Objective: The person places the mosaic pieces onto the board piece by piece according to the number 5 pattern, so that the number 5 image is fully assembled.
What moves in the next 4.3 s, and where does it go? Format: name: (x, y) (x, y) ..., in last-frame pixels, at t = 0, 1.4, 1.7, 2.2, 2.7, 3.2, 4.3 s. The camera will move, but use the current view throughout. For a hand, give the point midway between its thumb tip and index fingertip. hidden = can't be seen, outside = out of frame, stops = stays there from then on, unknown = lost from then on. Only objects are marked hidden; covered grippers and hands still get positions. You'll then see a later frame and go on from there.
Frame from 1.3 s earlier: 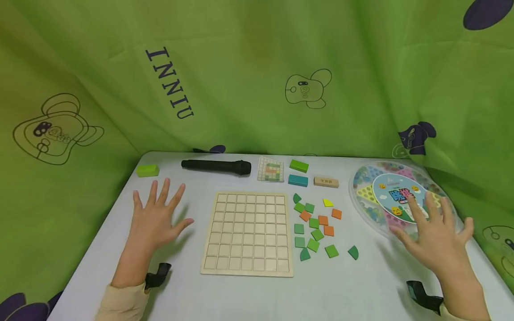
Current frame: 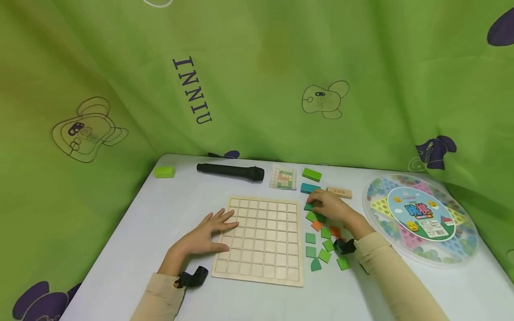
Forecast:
orange square tile: (349, 224) (349, 224) (349, 224) (349, 224) (349, 224) (347, 223) (250, 222)
right hand: (310, 208) (250, 215) (251, 215) (278, 207) (350, 220) (349, 225) (249, 223)

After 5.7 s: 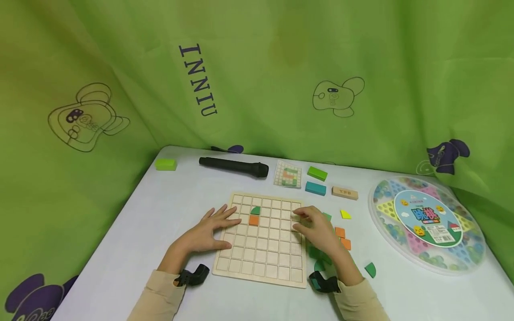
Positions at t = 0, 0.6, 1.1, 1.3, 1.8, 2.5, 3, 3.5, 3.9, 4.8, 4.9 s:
orange square tile: (322, 225) (322, 224) (305, 224) (277, 226) (252, 229) stops
orange square tile: (346, 243) (346, 243) (346, 243) (346, 243) (346, 243) (346, 243) (346, 243) (346, 243) (345, 242) (303, 235) (289, 232)
right hand: (293, 220) (324, 227) (304, 226) (278, 228) (251, 231) (252, 232) (285, 224) (343, 237) (347, 243) (302, 238) (289, 235)

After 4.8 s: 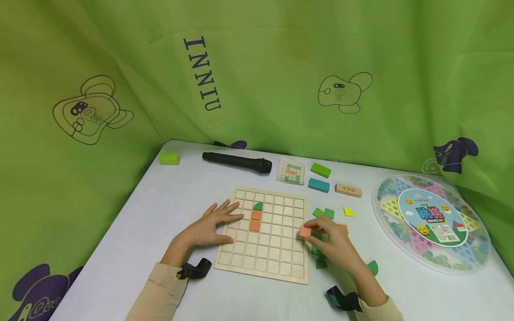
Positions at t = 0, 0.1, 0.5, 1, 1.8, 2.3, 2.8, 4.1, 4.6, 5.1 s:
orange square tile: (305, 232) (292, 228) (266, 228) stops
orange square tile: (343, 228) (343, 228) (343, 228) (343, 228) (343, 228) (344, 229) (327, 223) (275, 229) stops
right hand: (305, 235) (292, 232) (265, 229) (263, 230) (331, 223) (346, 231) (329, 225) (276, 230) (299, 217) (320, 213)

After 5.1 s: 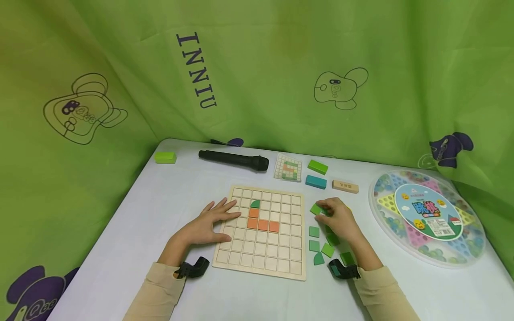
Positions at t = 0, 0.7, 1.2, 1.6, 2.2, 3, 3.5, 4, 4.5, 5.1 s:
bright green square tile: (316, 210) (295, 202) (267, 205) stops
sea green square tile: (326, 210) (326, 210) (326, 210) (326, 210) (326, 210) (326, 211) (319, 207) (283, 207) (275, 206) (275, 206)
right hand: (317, 210) (295, 203) (267, 204) (264, 206) (303, 202) (329, 212) (320, 208) (284, 208) (275, 207) (293, 204)

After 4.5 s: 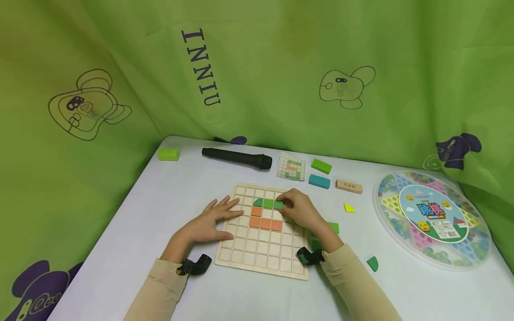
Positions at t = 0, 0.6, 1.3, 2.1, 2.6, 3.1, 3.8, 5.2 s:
bright green square tile: (334, 227) (334, 227) (334, 227) (313, 217) (292, 207) stops
yellow quarter-circle tile: (349, 208) (349, 208) (349, 208) (349, 208) (349, 208) (349, 208) hidden (310, 221)
right hand: (278, 206) (296, 204) (337, 227) (315, 217) (294, 207) (290, 207) (326, 201) (310, 221)

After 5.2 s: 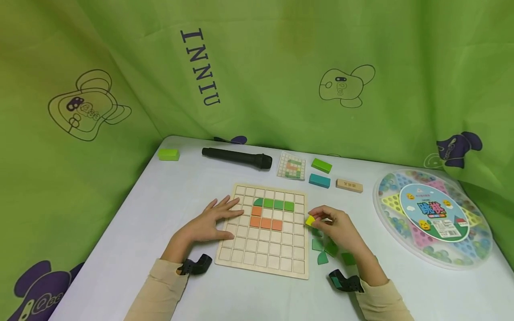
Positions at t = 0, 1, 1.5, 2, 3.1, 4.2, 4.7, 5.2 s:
yellow quarter-circle tile: (310, 220) (287, 226) stops
sea green square tile: (317, 232) (317, 232) (317, 232) (317, 232) (288, 238) stops
bright green square tile: (336, 238) (336, 238) (336, 238) (336, 238) (336, 238) (336, 238) (332, 235) (294, 246)
right hand: (310, 221) (285, 227) (303, 217) (320, 229) (288, 240) (337, 237) (333, 237) (296, 250)

